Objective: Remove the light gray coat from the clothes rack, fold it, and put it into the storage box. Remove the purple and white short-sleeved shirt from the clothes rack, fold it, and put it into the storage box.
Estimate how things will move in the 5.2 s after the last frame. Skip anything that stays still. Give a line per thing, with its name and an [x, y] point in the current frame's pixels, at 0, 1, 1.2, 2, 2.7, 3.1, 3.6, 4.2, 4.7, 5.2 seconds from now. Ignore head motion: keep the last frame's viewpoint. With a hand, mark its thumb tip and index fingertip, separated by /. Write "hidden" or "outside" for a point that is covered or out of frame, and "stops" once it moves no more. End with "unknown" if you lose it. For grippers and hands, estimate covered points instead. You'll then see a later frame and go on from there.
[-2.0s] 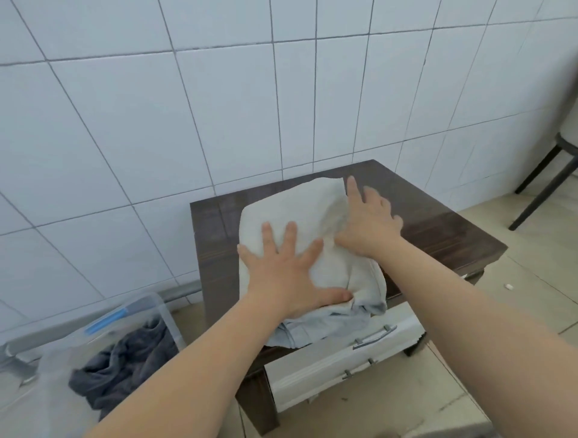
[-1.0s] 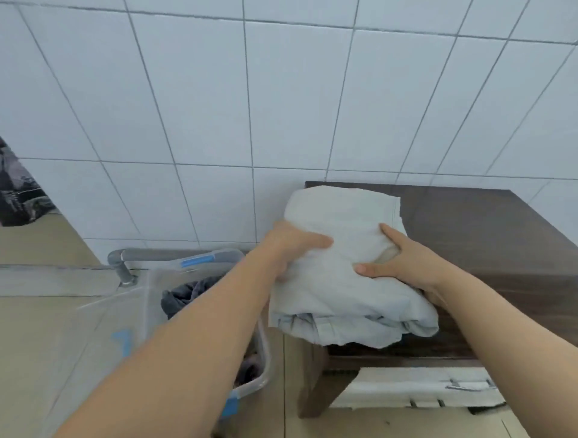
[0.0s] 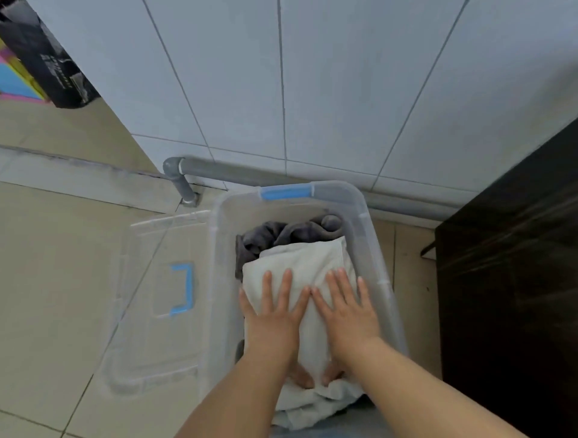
light gray folded coat: [303, 321] [341, 351] [341, 351] hidden hidden hidden hidden hidden hidden hidden

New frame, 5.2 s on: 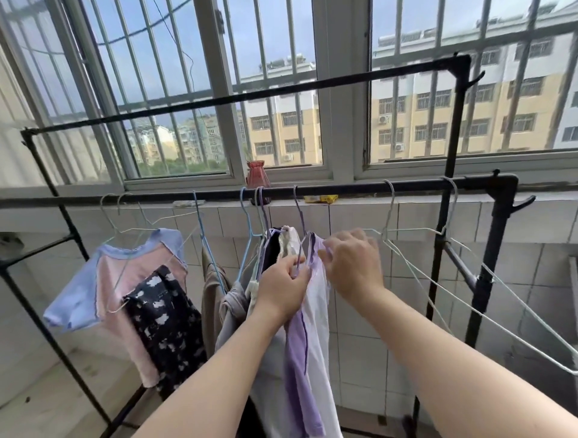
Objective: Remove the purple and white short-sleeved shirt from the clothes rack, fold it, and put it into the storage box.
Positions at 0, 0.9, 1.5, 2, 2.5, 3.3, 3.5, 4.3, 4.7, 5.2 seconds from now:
purple and white short-sleeved shirt: [309, 334] [311, 352] [329, 346] [311, 354] [333, 329] [326, 407] outside hidden hidden hidden
purple wire hanger: [303, 239] [324, 237] [334, 244] [314, 262] [327, 276] [335, 270] [335, 270] hidden hidden hidden
left hand: [306, 263]/[307, 264] [296, 337]/[290, 346] [295, 341]/[303, 345] [278, 348]/[277, 353] [302, 295]/[310, 299] [309, 370]/[304, 368] outside unknown
right hand: [323, 250]/[322, 251] [307, 262]/[302, 264] [312, 255]/[313, 255] [308, 251]/[297, 251] [335, 257]/[336, 252] [330, 346]/[327, 348] [298, 416]/[300, 409] unknown

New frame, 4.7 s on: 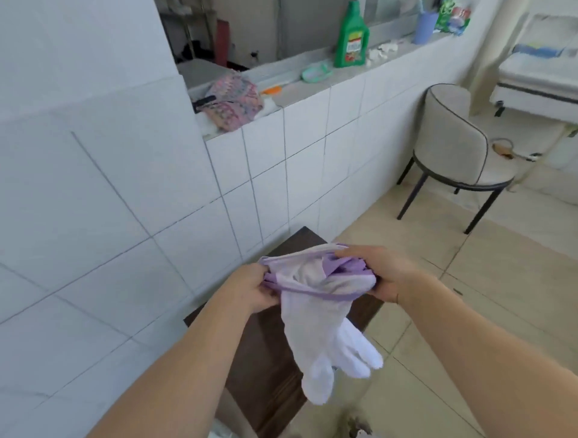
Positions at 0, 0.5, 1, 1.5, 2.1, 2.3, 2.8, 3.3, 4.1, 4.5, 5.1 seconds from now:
purple and white short-sleeved shirt: [321, 312] [301, 270] [291, 289] [221, 294] [259, 290] [249, 297] [250, 314] [257, 338] [288, 367] [290, 345] [293, 375]
left hand: [271, 277]/[276, 264] [283, 272]/[279, 254] [263, 277]/[266, 266] [214, 279]/[224, 264] [230, 278]/[240, 271] [232, 277]/[241, 278] [229, 296]/[244, 306] [212, 337]/[226, 315] [284, 351]/[281, 341] [241, 331]/[250, 334] [272, 357]/[269, 336]
right hand: [331, 259]/[329, 259] [312, 242]/[300, 239] [311, 266]/[307, 257] [231, 275]/[237, 262] [277, 263]/[270, 270] [252, 282]/[245, 281] [254, 307]/[247, 303] [273, 308]/[264, 309] [288, 346]/[283, 343] [326, 297]/[320, 300] [290, 353]/[293, 356]

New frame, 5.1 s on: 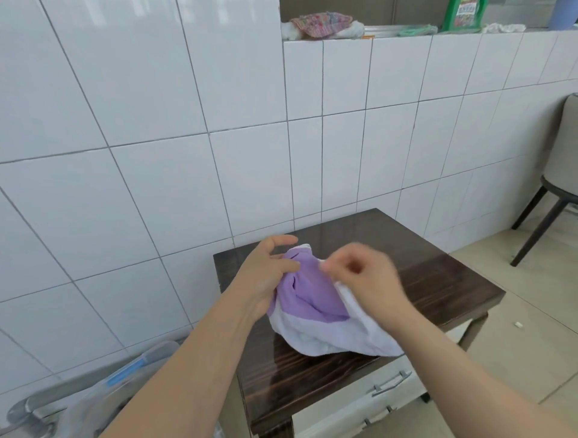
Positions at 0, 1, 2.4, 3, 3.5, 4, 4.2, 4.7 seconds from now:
purple and white short-sleeved shirt: [321, 307] [327, 300] [332, 286] [317, 286] [311, 280] [336, 290] [344, 287] [321, 66]
left hand: [297, 271]/[300, 243] [316, 265]/[300, 245] [297, 257]/[305, 258] [297, 232]/[305, 231] [289, 230]/[293, 227] [342, 252]/[349, 234] [285, 276]/[289, 273] [236, 66]/[239, 82]
right hand: [324, 270]/[327, 274] [364, 253]/[346, 255] [374, 229]/[373, 238] [324, 278]/[313, 267] [399, 248]/[403, 238] [356, 219]/[336, 218] [347, 227]/[353, 227] [413, 78]/[397, 73]

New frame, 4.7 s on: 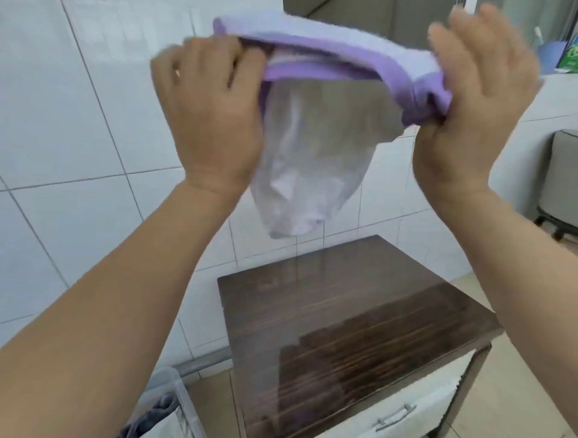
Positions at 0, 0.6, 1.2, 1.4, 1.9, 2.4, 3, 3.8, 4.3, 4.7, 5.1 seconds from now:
purple and white short-sleeved shirt: [325, 113] [333, 296] [345, 313] [337, 310] [319, 308] [328, 296] [348, 264] [343, 250] [312, 284] [324, 314] [318, 330]
left hand: [251, 112]/[252, 124] [259, 205]/[259, 212] [362, 185]/[355, 215] [324, 211]/[333, 213] [288, 187]/[305, 173] [303, 274]/[312, 247] [295, 193]/[277, 203] [247, 155]/[239, 162] [207, 98]/[207, 116] [245, 195]/[236, 206] [253, 262]/[260, 263]
right hand: [406, 125]/[392, 120] [378, 218]/[377, 223] [340, 191]/[321, 201] [342, 227]/[327, 222] [334, 246]/[323, 253] [385, 198]/[372, 201] [428, 174]/[413, 167] [427, 128]/[427, 136] [388, 206]/[407, 190] [397, 226]/[422, 227] [378, 250]/[367, 255]

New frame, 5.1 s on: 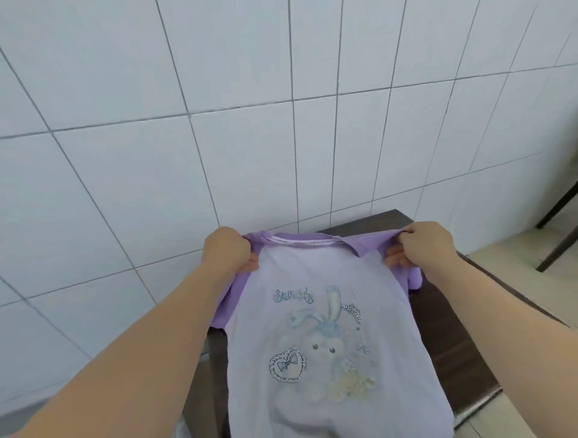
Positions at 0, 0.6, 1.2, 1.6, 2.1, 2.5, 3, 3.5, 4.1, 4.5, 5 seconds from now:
purple and white short-sleeved shirt: [327, 343] [324, 329] [327, 321] [324, 320] [322, 321] [314, 325] [311, 323] [300, 320] [307, 318] [315, 328] [343, 338]
left hand: [242, 253]/[250, 254] [301, 294]/[285, 266] [347, 318]/[330, 278] [349, 324]/[332, 278] [349, 325]/[333, 278] [349, 325]/[333, 278] [310, 286]/[303, 272] [215, 286]/[204, 265] [280, 268]/[269, 251] [265, 341]/[251, 345] [226, 385]/[224, 395]
right hand: [407, 239]/[392, 244] [335, 282]/[347, 276] [394, 252]/[403, 248] [410, 222]/[410, 222] [403, 249]/[414, 248] [328, 221]/[333, 218] [317, 269]/[329, 250] [297, 281]/[315, 255] [304, 271]/[318, 254] [387, 326]/[413, 324] [469, 371]/[467, 379]

